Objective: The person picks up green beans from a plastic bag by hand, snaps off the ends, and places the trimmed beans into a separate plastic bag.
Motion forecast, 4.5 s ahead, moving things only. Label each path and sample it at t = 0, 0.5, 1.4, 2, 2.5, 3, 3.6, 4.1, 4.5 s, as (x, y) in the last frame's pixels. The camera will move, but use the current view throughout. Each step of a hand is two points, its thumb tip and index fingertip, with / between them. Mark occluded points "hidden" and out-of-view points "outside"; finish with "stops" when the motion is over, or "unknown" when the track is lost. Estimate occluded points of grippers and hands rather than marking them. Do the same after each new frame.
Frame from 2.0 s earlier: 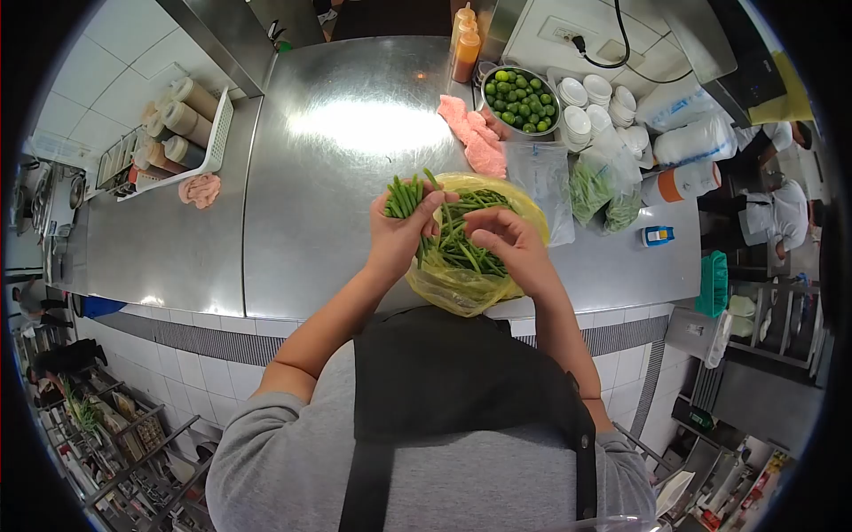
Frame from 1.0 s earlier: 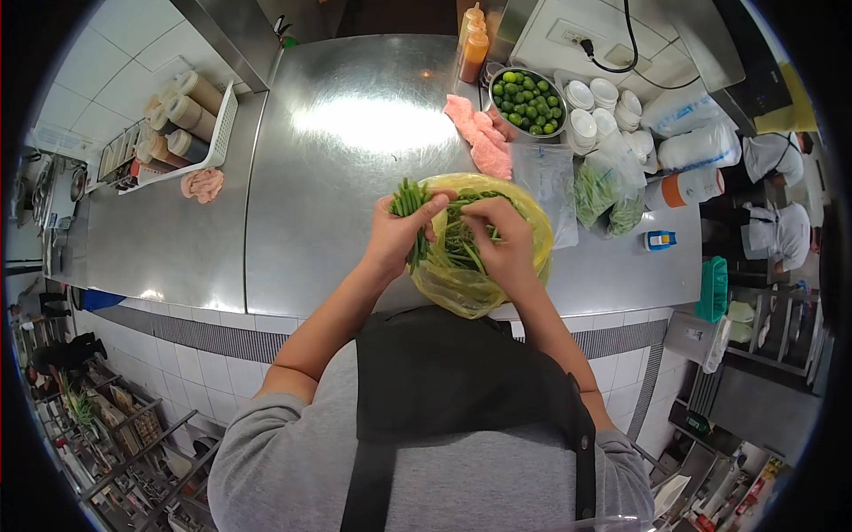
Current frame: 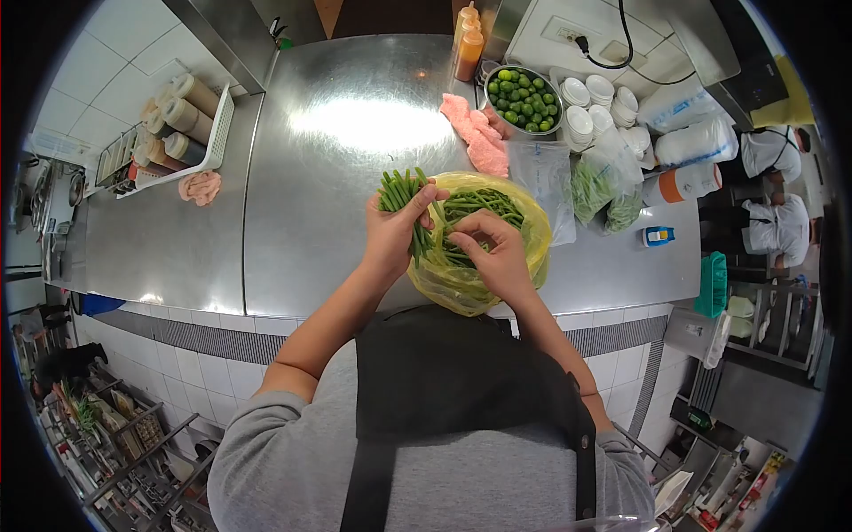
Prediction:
bunch of green beans: (406, 203) (409, 212) (426, 220) (432, 228) (404, 209) (404, 210) (427, 220) (431, 228) (398, 202)
left hand: (430, 188)/(432, 184) (427, 186)/(426, 188) (462, 221)/(458, 214) (461, 215)/(461, 216) (418, 178)/(427, 182) (416, 181)/(425, 190) (464, 225)/(458, 219) (466, 235)/(463, 224) (417, 179)/(417, 172)
right hand: (454, 241)/(454, 231) (482, 228)/(479, 217) (464, 232)/(477, 232) (479, 219)/(482, 217) (450, 250)/(450, 249) (469, 222)/(476, 223) (473, 207)/(470, 205) (491, 212)/(499, 215) (458, 241)/(457, 237)

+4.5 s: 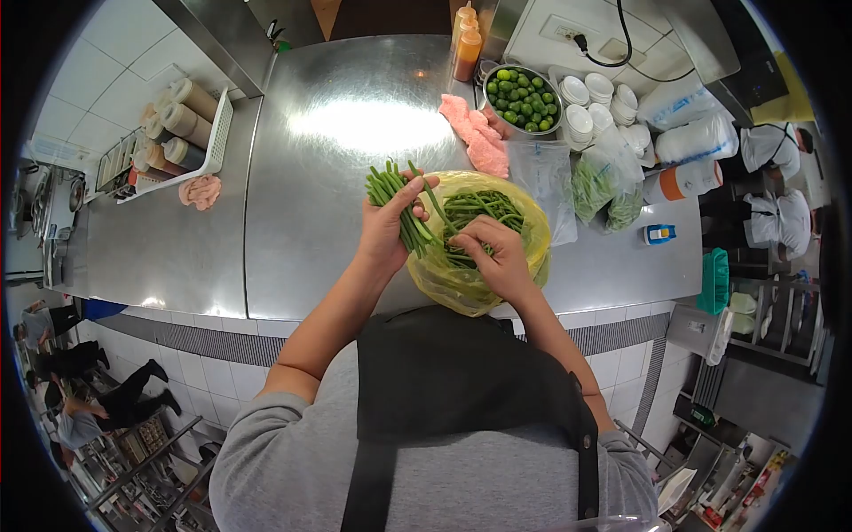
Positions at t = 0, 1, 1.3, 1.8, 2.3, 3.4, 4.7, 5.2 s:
bunch of green beans: (398, 205) (418, 216) (436, 221) (431, 236) (406, 205) (427, 217) (396, 198) (388, 199)
left hand: (417, 182)/(417, 174) (450, 214)/(442, 202) (470, 238)/(464, 225) (464, 244)/(454, 237) (428, 186)/(428, 186) (457, 215)/(455, 206) (423, 184)/(417, 175) (400, 176)/(397, 164)
right hand: (459, 243)/(458, 239) (473, 222)/(474, 215) (476, 218)/(473, 215) (487, 206)/(491, 203) (455, 245)/(456, 247) (470, 234)/(471, 213) (452, 244)/(454, 243) (468, 234)/(464, 222)

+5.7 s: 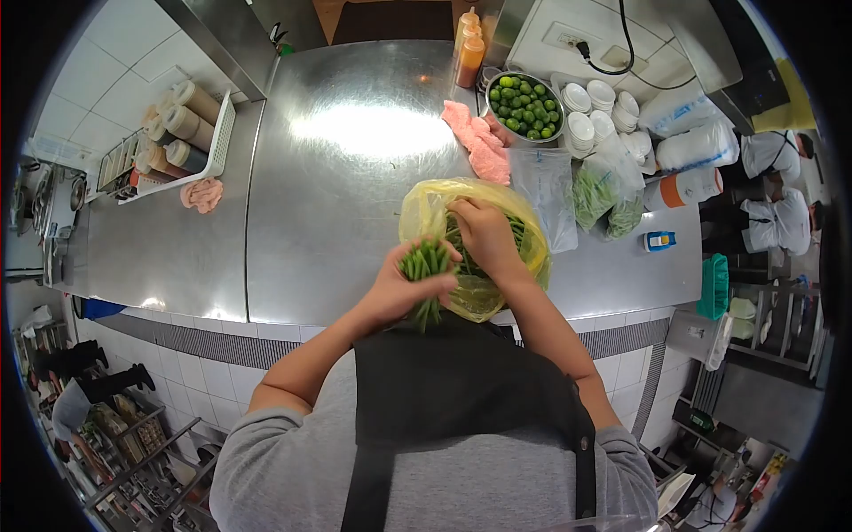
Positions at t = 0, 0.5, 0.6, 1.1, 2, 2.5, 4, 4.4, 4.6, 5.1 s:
bunch of green beans: (426, 270) (433, 234) (449, 239) (433, 229) (408, 215) (405, 231) (444, 245) (421, 228) (411, 219) (414, 230)
left hand: (451, 277)/(453, 254) (469, 241)/(465, 234) (478, 248)/(474, 239) (463, 235)/(454, 226) (421, 193)/(419, 184) (419, 209)/(421, 201) (478, 242)/(476, 241) (447, 212)/(446, 209) (438, 201)/(437, 197) (437, 220)/(439, 216)
right hand: (459, 218)/(453, 209) (491, 231)/(492, 224) (488, 234)/(490, 229) (486, 246)/(481, 244) (465, 258)/(465, 249) (476, 228)/(478, 218) (499, 227)/(499, 221) (485, 239)/(479, 232) (467, 259)/(467, 255) (459, 277)/(463, 269)

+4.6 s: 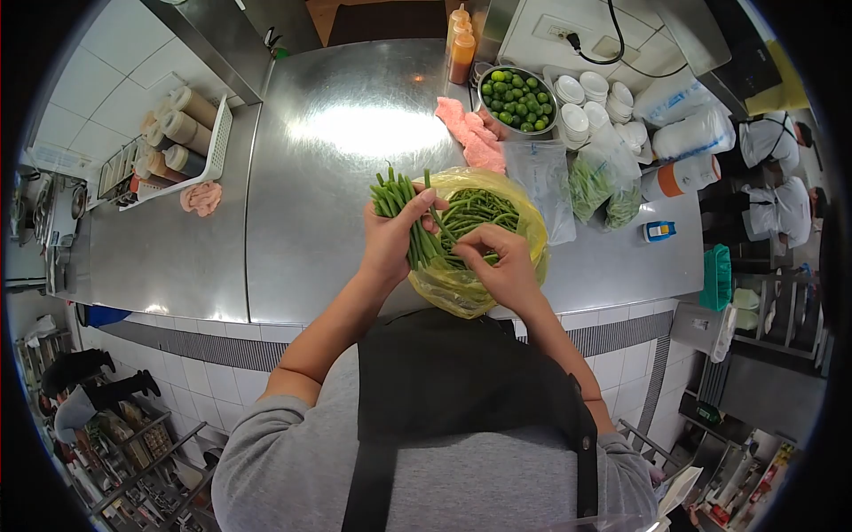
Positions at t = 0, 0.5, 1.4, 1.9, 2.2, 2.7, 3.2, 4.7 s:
bunch of green beans: (403, 211) (408, 223) (417, 215) (422, 217) (418, 219) (418, 228) (397, 213) (423, 218)
left hand: (430, 192)/(429, 189) (430, 212)/(432, 209) (451, 218)/(444, 209) (451, 225)/(443, 218) (453, 228)/(441, 218) (453, 231)/(438, 215) (420, 200)/(413, 189) (457, 216)/(453, 213)
right hand: (462, 250)/(462, 246) (453, 268)/(457, 259) (467, 204)/(462, 202) (479, 209)/(491, 209) (466, 218)/(471, 219) (472, 231)/(474, 227) (466, 251)/(472, 244) (456, 246)/(462, 243)

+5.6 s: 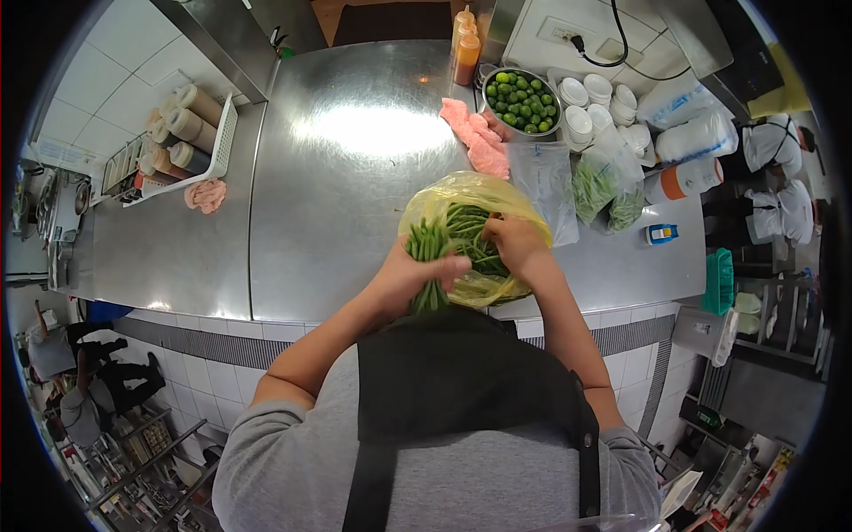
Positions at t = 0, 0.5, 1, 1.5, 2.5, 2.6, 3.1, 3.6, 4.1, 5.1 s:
bunch of green beans: (427, 258) (431, 220) (433, 233) (401, 207) (403, 207) (397, 206) (423, 230) (436, 226) (416, 212) (432, 238)
left hand: (465, 263)/(451, 256) (466, 228)/(464, 216) (468, 236)/(459, 223) (430, 196)/(419, 188) (439, 202)/(430, 198) (426, 196)/(417, 193) (451, 223)/(445, 219) (469, 238)/(462, 224) (447, 209)/(439, 202) (449, 230)/(453, 226)
right hand: (499, 236)/(490, 235) (470, 231)/(473, 209) (473, 231)/(475, 226) (477, 223)/(478, 217) (464, 244)/(463, 246) (477, 238)/(474, 242) (473, 242)/(474, 233) (475, 225)/(476, 222) (465, 254)/(462, 259) (478, 241)/(490, 236)

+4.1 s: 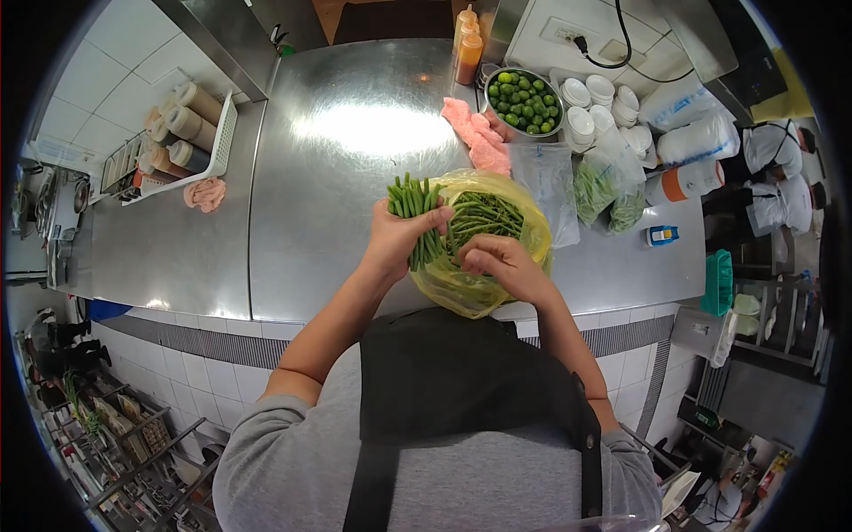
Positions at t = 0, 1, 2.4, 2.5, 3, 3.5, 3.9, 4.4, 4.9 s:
bunch of green beans: (418, 214) (434, 239) (446, 237) (445, 236) (417, 210) (412, 215) (419, 222) (442, 227) (407, 209)
left hand: (450, 211)/(441, 203) (451, 232)/(455, 228) (476, 249)/(471, 235) (476, 248)/(470, 236) (448, 206)/(444, 199) (429, 203)/(429, 190) (444, 227)/(440, 201) (472, 240)/(466, 214) (436, 202)/(430, 192)
right hand: (467, 256)/(464, 261) (480, 242)/(491, 238) (493, 217)/(494, 217) (495, 218)/(499, 221) (473, 255)/(471, 252) (474, 234)/(464, 223) (459, 219)/(459, 212) (476, 217)/(475, 217) (460, 246)/(464, 243)

